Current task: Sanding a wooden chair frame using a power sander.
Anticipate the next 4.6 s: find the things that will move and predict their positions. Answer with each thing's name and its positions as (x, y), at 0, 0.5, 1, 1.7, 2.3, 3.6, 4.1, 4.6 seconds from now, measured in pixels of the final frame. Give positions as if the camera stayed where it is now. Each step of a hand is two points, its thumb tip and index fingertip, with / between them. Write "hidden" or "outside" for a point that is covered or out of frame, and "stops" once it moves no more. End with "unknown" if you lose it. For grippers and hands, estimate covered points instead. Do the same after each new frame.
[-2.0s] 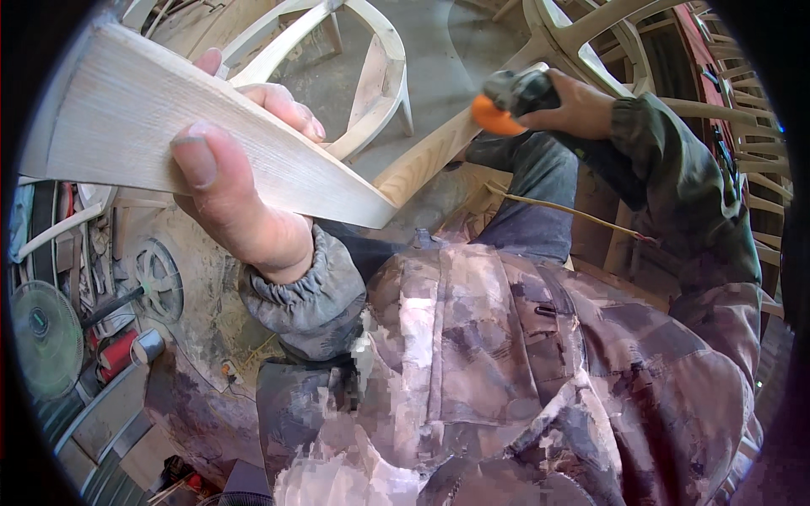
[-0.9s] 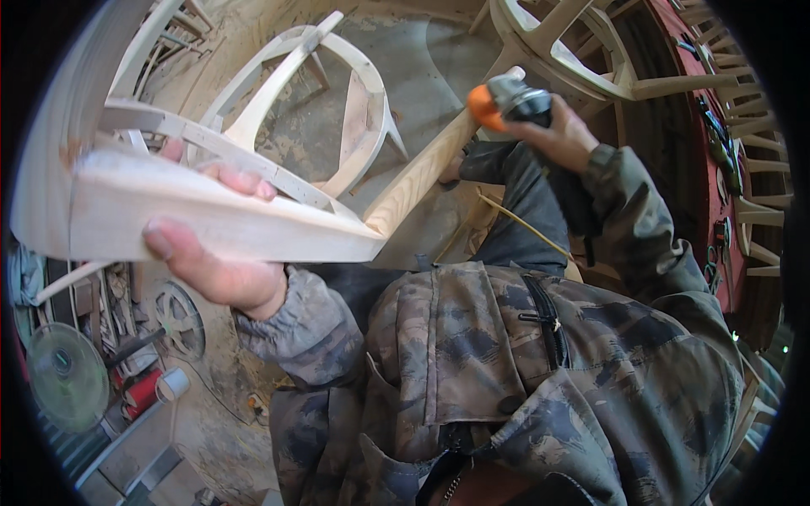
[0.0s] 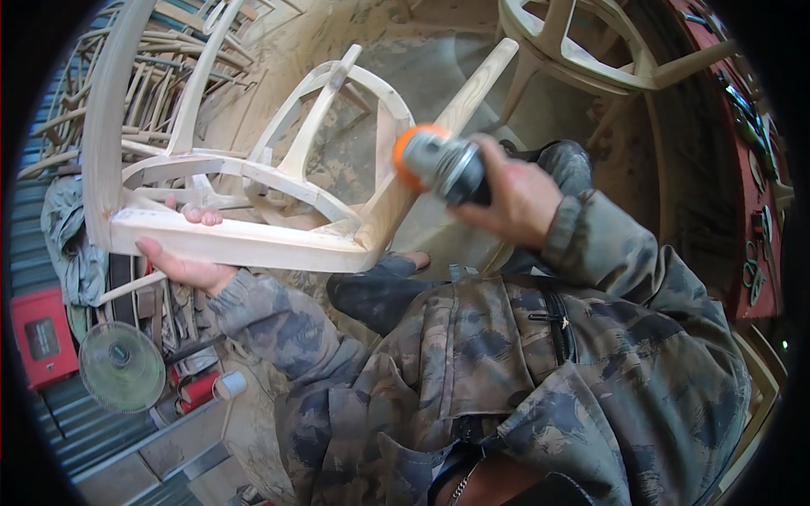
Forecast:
unfinished wooden chair frame: (253, 190) (257, 210) (255, 212) (259, 207) (260, 210) (257, 204) (249, 202) (241, 184)
power sander with orange disc: (458, 173) (509, 100) (387, 213) (463, 115) (458, 125) (497, 117) (492, 114) (578, 128)
left hand: (130, 246)/(164, 198) (131, 220)/(167, 184) (129, 218)/(158, 187) (130, 213)/(160, 182) (131, 209)/(162, 179) (135, 208)/(172, 172) (162, 208)/(196, 175) (216, 223)/(230, 206)
right hand: (457, 207)/(470, 143) (484, 114)/(511, 75) (396, 250)/(389, 171) (443, 152)/(466, 86) (443, 168)/(466, 96) (473, 154)/(501, 102) (482, 150)/(507, 100) (561, 145)/(570, 101)

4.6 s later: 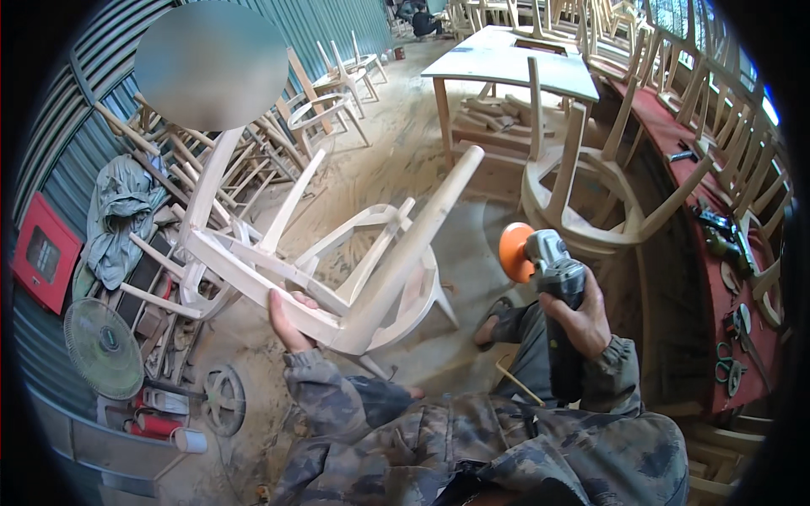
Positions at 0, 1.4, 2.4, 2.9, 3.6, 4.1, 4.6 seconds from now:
power sander with orange disc: (561, 285) (436, 257) (482, 217) (525, 245) (427, 280) (429, 305) (519, 280)
left hand: (267, 291)/(281, 285) (263, 272)/(280, 274) (252, 267)/(272, 266) (316, 299)/(305, 287) (270, 291)/(286, 281) (277, 285)/(296, 276) (366, 318)/(296, 315)
right hand: (544, 298)/(558, 264) (431, 296)/(445, 228) (462, 244)/(489, 208) (505, 266)/(524, 221) (428, 313)/(435, 247) (426, 335)/(433, 267) (522, 258)/(509, 267)

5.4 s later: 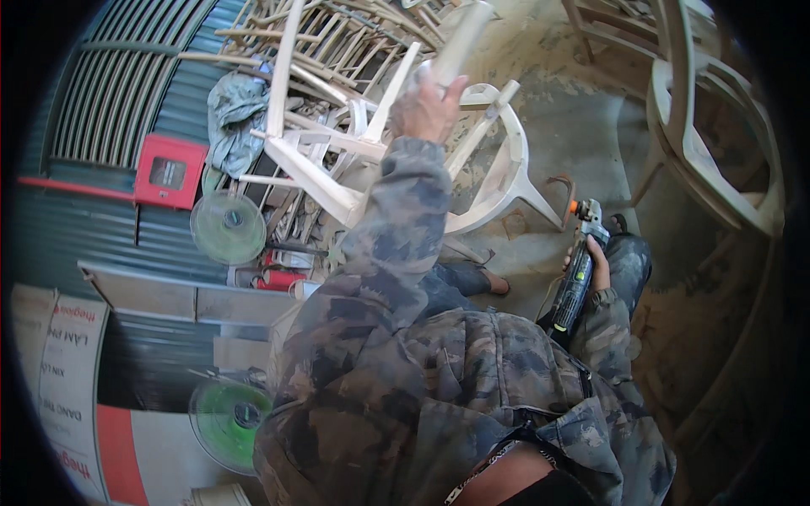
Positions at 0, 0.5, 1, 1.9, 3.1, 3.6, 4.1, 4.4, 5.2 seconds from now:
unfinished wooden chair frame: (361, 145) (378, 158) (369, 160) (408, 169) (373, 162) (392, 165) (395, 171) (378, 179) (397, 155)
power sander with orange disc: (580, 259) (589, 262) (593, 264) (643, 278) (638, 276) (635, 284) (634, 281) (657, 284) (688, 295)
left hand: (464, 87)/(422, 70) (401, 220)/(335, 215) (335, 172)/(337, 170) (398, 185)/(394, 183) (307, 168)/(348, 155) (339, 203)/(361, 180) (432, 196)/(418, 192) (360, 181)/(367, 179) (351, 174)/(370, 159)
right hand: (592, 237)/(577, 246) (603, 234)/(584, 244) (609, 232)/(588, 240) (672, 271)/(644, 263) (663, 262)/(636, 258) (660, 264)/(634, 257) (659, 263)/(633, 256) (682, 274)/(659, 263) (722, 292)/(702, 267)

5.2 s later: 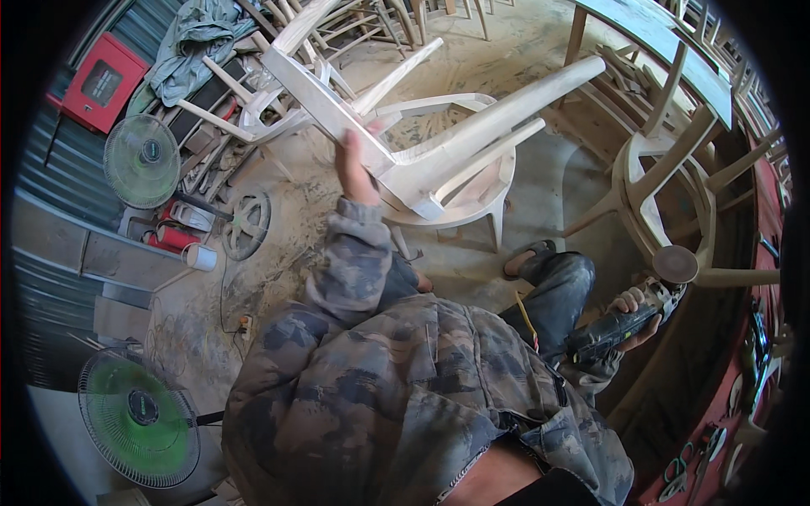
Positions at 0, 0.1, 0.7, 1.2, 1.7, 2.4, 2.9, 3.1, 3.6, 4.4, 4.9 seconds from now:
unfinished wooden chair frame: (392, 126) (395, 126) (410, 146) (435, 191) (413, 149) (417, 140) (411, 137) (410, 137) (407, 139) (403, 143) (412, 140)
power sander with orange disc: (629, 319) (635, 321) (663, 359) (584, 266) (502, 51) (450, 45) (510, 41) (547, 45) (446, 31) (524, 29) (456, 18)
left hand: (337, 129)/(355, 121) (352, 133)/(369, 125) (297, 83)/(341, 91) (357, 133)/(405, 140) (365, 173)/(414, 168) (375, 176)/(421, 173) (364, 175)/(414, 172) (365, 176)/(415, 173) unknown
right hand: (660, 319)/(645, 299) (665, 323)/(651, 302) (694, 357)/(682, 332) (605, 225)/(588, 237) (479, 69)/(525, 33) (430, 68)/(466, 24) (487, 55)/(529, 29) (520, 45)/(559, 36) (422, 51)/(464, 15) (498, 33)/(540, 26) (430, 34)/(473, 17)

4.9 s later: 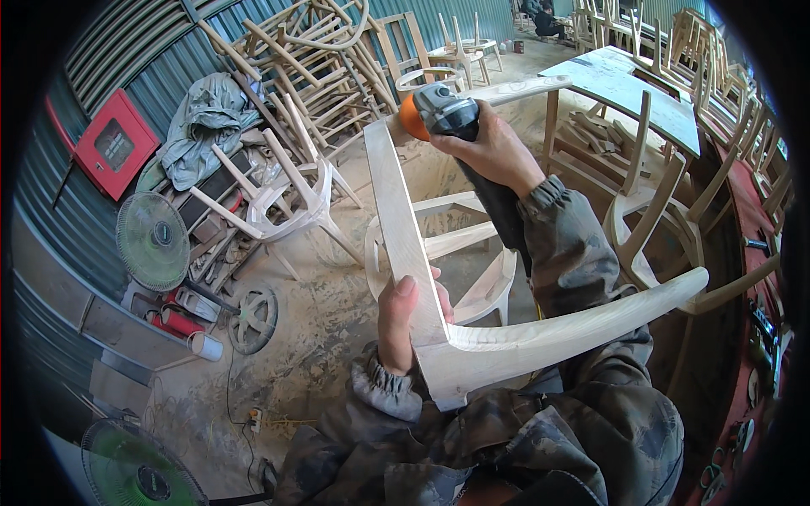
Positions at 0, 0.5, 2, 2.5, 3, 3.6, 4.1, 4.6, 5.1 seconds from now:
unfinished wooden chair frame: (430, 247) (428, 247) (429, 239) (422, 236) (425, 240) (427, 269) (429, 302) (410, 308) (415, 322)
power sander with orange disc: (456, 123) (448, 121) (441, 167) (522, 143) (483, 136) (609, 252) (618, 334) (606, 342) (511, 364)
left hand: (402, 279)/(434, 275) (391, 281)/(431, 274) (364, 287)/(416, 276) (357, 288)/(412, 276) (347, 292)/(403, 281) (412, 409)/(393, 359) (363, 331)/(401, 307) (347, 316)/(391, 283) (372, 347)/(412, 303)
right hand: (436, 143)/(468, 119) (430, 142)/(466, 119) (425, 193)/(454, 143) (499, 150)/(539, 130) (467, 158)/(498, 125) (609, 244)/(602, 250) (643, 298)/(618, 304) (597, 349)/(604, 339) (501, 389)/(528, 345)

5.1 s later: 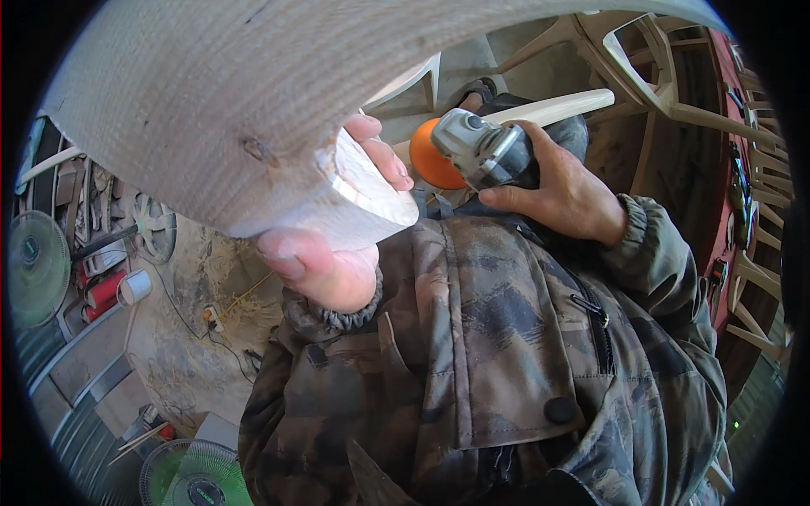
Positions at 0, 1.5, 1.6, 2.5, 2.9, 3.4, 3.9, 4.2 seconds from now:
unfinished wooden chair frame: (316, 133) (313, 82) (310, 84) (293, 64) (296, 62) (312, 55) (314, 46) (327, 41)
power sander with orange disc: (491, 157) (495, 166) (495, 166) (530, 147) (502, 141) (585, 110) (530, 126) (545, 123)
left hand: (232, 267)/(300, 95) (118, 165)/(242, 34) (117, 169)/(243, 33) (108, 62)/outside unknown
right hand: (487, 200)/(506, 125) (492, 214)/(512, 134) (493, 214)/(513, 134) (518, 193)/(556, 107) (494, 194)/(522, 101) (571, 145)/(604, 92) (515, 171)/(551, 91) (531, 164)/(563, 91)

